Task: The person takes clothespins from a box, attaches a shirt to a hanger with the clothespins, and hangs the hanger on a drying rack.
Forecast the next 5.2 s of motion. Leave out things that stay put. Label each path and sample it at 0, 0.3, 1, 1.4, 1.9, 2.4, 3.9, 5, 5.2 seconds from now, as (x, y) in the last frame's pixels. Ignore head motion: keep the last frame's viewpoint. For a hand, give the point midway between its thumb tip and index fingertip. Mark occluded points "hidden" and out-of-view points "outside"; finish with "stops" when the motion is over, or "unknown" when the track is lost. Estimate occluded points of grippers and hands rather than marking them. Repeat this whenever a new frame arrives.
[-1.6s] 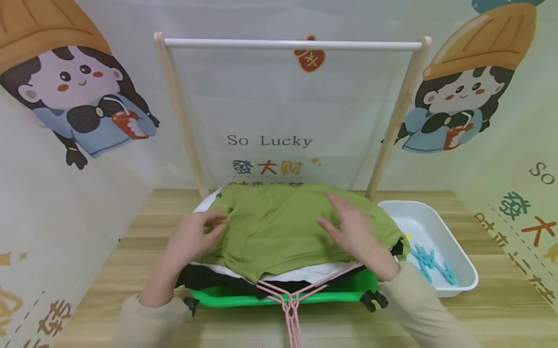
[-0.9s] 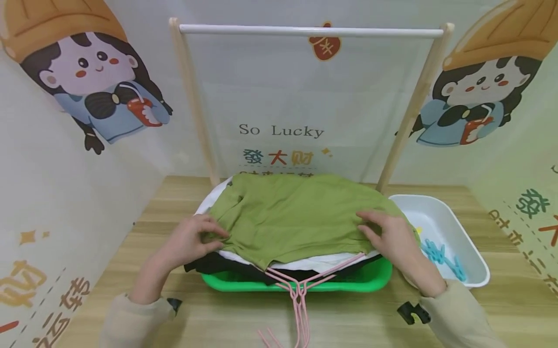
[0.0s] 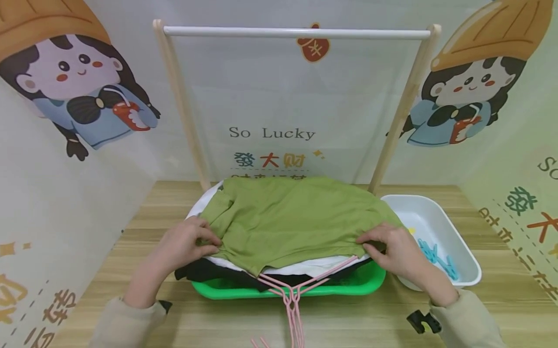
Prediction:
green T-shirt: (292, 219) (292, 219) (290, 219) (293, 209) stops
pink hanger: (295, 288) (295, 288) (295, 283) (297, 235) (293, 176) stops
left hand: (218, 244) (217, 245) (215, 249) (214, 232) (217, 209) (216, 208) stops
right hand: (348, 238) (348, 245) (349, 239) (352, 220) (353, 205) (374, 193) (395, 251) (405, 251) (403, 249)

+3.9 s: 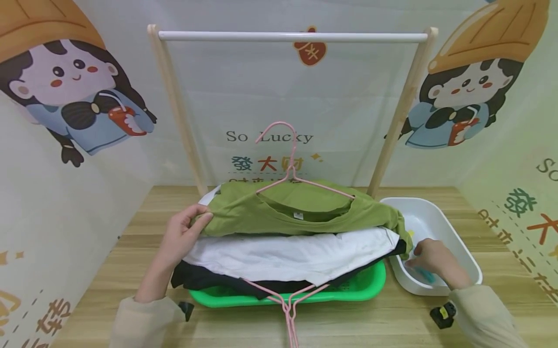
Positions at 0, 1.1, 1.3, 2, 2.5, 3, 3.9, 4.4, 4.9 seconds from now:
green T-shirt: (295, 211) (295, 211) (295, 211) (296, 211) (295, 210) (292, 211) (282, 218) (280, 219) (277, 221)
blue clothespin: hidden (418, 251) (419, 252) (429, 229) (410, 189) (300, 184) (240, 189) (239, 193) (237, 196)
right hand: (395, 254) (405, 254) (403, 252) (412, 220) (395, 187) (293, 184) (236, 186) (235, 190) (234, 194)

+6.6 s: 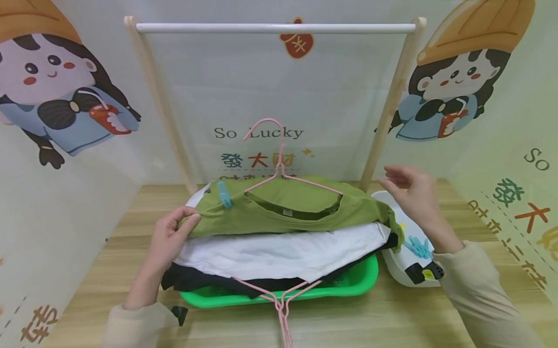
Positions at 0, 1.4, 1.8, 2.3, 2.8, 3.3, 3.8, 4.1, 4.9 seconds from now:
blue clothespin: hidden hidden hidden hidden hidden (414, 220) (395, 187) (368, 186) (349, 192)

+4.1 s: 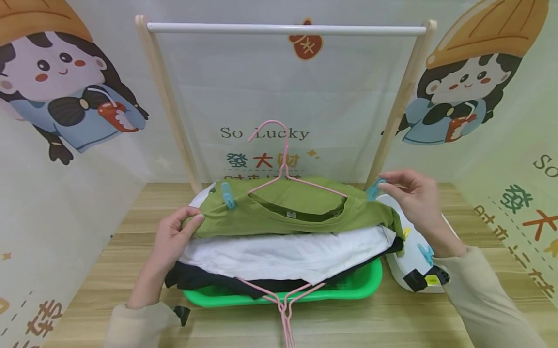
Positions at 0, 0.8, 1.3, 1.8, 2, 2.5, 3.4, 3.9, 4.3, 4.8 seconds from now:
green T-shirt: (289, 211) (288, 210) (288, 211) (288, 211) (288, 211) (288, 211) (303, 184) (314, 159) (321, 159) (321, 166)
pink hanger: (284, 175) (284, 175) (284, 175) (284, 176) (284, 174) (283, 174) (298, 115) (325, 67) (327, 65) (321, 75)
blue clothespin: (228, 195) (228, 195) (228, 195) (228, 195) (228, 195) (228, 195) (233, 139) (256, 84) (262, 82) (259, 95)
blue clothespin: (374, 189) (355, 195) (353, 196) (353, 196) (353, 194) (353, 194) (381, 147) (408, 112) (409, 106) (402, 115)
left hand: (204, 215) (203, 215) (202, 216) (202, 215) (202, 215) (201, 214) (205, 163) (225, 109) (232, 106) (232, 115)
right hand: (366, 182) (345, 185) (343, 187) (343, 187) (349, 187) (357, 204) (385, 162) (409, 133) (414, 128) (408, 135)

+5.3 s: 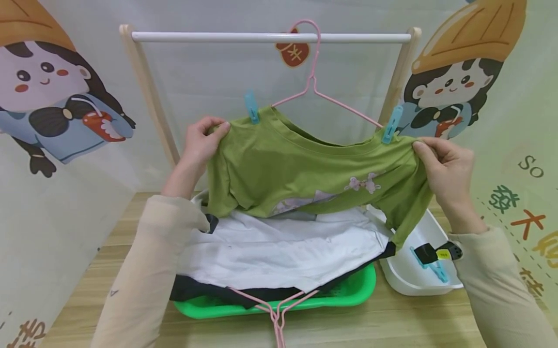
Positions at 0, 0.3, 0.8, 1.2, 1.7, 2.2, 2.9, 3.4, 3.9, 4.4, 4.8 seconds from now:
blue clothespin: (392, 125) (394, 128) (390, 133) (389, 133) (386, 135) stops
left hand: (227, 128) (229, 129) (230, 129) (225, 127) (215, 149) (199, 202) (194, 250) (196, 260) (201, 261) stops
right hand: (398, 145) (400, 148) (397, 153) (396, 154) (389, 156) (405, 167) (393, 225) (392, 246) (393, 248) (393, 248) (396, 244)

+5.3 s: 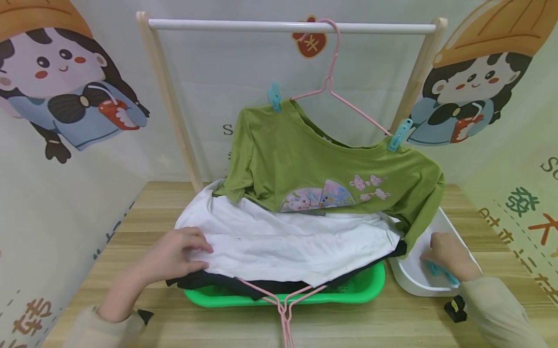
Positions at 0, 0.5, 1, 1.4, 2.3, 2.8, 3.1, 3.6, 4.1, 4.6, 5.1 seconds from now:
blue clothespin: hidden hidden (424, 248) (427, 243) (447, 226) (462, 212) (451, 206) (369, 204) (264, 210) (226, 207) (219, 211)
white T-shirt: (288, 244) (288, 244) (287, 242) (288, 242) (287, 229) (287, 224) (287, 224) (287, 224) (275, 228) (260, 233) (259, 235)
pink hanger: (282, 302) (282, 302) (279, 295) (279, 296) (278, 212) (278, 194) (278, 194) (279, 194) (279, 187) (280, 191) (280, 195)
left hand: (210, 254) (208, 255) (206, 249) (205, 249) (209, 230) stops
right hand: (410, 248) (411, 250) (407, 243) (409, 237) (429, 214) (447, 202) (437, 197) (358, 197) (257, 203) (221, 200) (213, 204)

